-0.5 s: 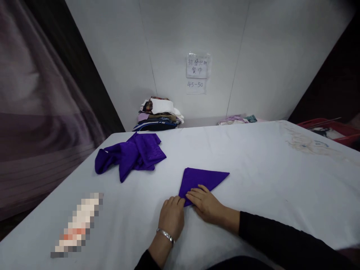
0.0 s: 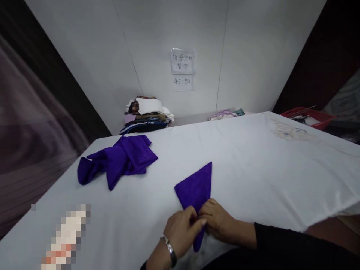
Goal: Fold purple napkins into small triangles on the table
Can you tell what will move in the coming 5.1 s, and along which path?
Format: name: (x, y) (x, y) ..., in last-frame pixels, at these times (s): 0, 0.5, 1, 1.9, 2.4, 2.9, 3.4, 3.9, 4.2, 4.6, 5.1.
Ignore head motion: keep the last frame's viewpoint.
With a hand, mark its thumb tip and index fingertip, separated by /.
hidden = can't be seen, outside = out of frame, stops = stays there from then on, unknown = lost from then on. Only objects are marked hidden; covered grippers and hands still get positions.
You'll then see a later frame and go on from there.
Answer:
purple triangular napkin: (196, 195) (203, 186) (202, 183) (200, 180) stops
left hand: (202, 219)/(198, 220) (189, 188)/(188, 182) (189, 184)/(189, 176) (181, 184)/(182, 179) (181, 189)/(179, 185) (174, 191)/(177, 186) (214, 193)/(204, 175) (213, 194)/(203, 176) (213, 196)/(208, 180) unknown
right hand: (203, 222)/(198, 223) (210, 188)/(207, 185) (209, 174)/(208, 170) (207, 167)/(205, 159) (209, 167)/(205, 158) (209, 167)/(205, 159) (208, 166)/(205, 161) (201, 166)/(198, 158) (188, 181)/(185, 168) (196, 163)/(195, 155) (198, 182)/(194, 166)

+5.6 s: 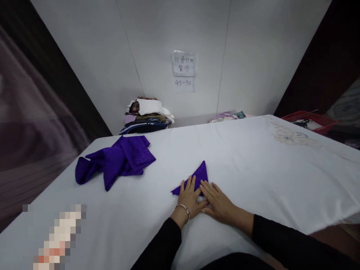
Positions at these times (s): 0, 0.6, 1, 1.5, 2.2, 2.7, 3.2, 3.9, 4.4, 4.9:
purple triangular napkin: (196, 181) (195, 183) (192, 185) (191, 183) (196, 184) (196, 184) (197, 184) (197, 184) (198, 184) (192, 174)
left hand: (207, 202)/(204, 184) (218, 182)/(211, 171) (219, 174)/(211, 164) (220, 165)/(213, 157) (179, 195)/(177, 194) (177, 193)/(177, 196) (191, 189)/(191, 181) (203, 199)/(197, 181) (194, 198)/(197, 181) (183, 178)/(185, 178)

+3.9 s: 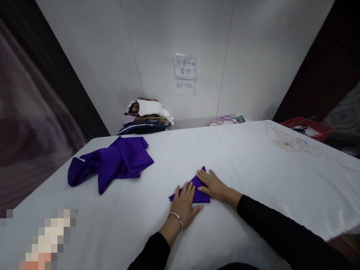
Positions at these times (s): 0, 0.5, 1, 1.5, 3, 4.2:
purple triangular napkin: (196, 190) (197, 189) (191, 179) (188, 179) stops
left hand: (203, 206)/(196, 187) (193, 205)/(196, 186) (182, 183)/(183, 183) (172, 183)/(171, 180) (168, 196)/(168, 193) (166, 196)/(169, 196)
right hand: (198, 189)/(195, 175) (209, 177)/(200, 168) (206, 177)/(199, 171) (208, 179)/(208, 180) (210, 181)/(207, 178) (195, 191)/(189, 183)

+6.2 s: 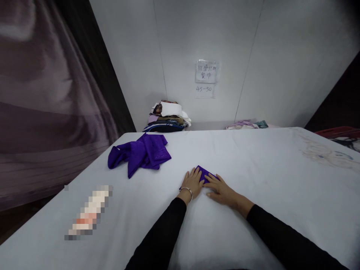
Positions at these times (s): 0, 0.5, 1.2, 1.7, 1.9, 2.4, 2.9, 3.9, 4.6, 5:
left hand: (203, 181)/(202, 172) (202, 183)/(204, 171) (203, 180)/(202, 171) (212, 179)/(210, 169) (219, 180)/(213, 169) (204, 188)/(193, 174) (182, 192)/(183, 187) (215, 185)/(209, 172) (209, 186)/(210, 172) (209, 184)/(208, 170)
right hand: (207, 195)/(202, 185) (193, 180)/(193, 168) (212, 193)/(210, 176) (216, 195)/(213, 179) (216, 195)/(213, 178) unknown

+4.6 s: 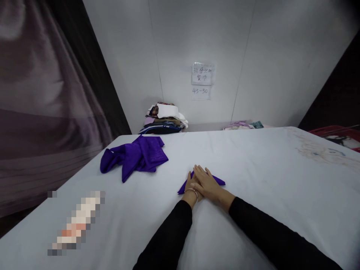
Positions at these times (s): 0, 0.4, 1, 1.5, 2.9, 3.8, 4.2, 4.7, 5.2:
left hand: (208, 187)/(209, 173) (208, 185)/(206, 171) (206, 187)/(198, 173) (189, 192)/(180, 179) (205, 184)/(201, 170) (190, 199)/(183, 184) (181, 195)/(182, 187) (178, 196)/(180, 196) (205, 183)/(202, 172)
right hand: (192, 183)/(192, 167) (201, 185)/(201, 169) unknown

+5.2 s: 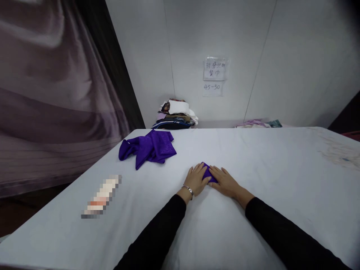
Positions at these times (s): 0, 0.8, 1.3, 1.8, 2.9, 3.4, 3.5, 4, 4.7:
purple triangular napkin: (204, 175) (203, 175) (204, 174) (206, 174) (206, 178) (206, 183) (206, 183) (207, 182) (207, 187)
left hand: (209, 178)/(207, 167) (208, 179)/(207, 165) (210, 179)/(205, 167) (210, 176)/(205, 167) (206, 184)/(211, 187) (212, 201)/(212, 194) (211, 201)/(212, 194) (219, 191)/(213, 188) (192, 184)/(194, 180)
right hand: (209, 184)/(208, 169) (198, 177)/(197, 163) (208, 182)/(206, 167) (220, 189)/(218, 173) (219, 170)/(214, 169) (218, 177)/(214, 168) (211, 186)/(206, 173) (221, 167)/(223, 172) (210, 184)/(209, 172)

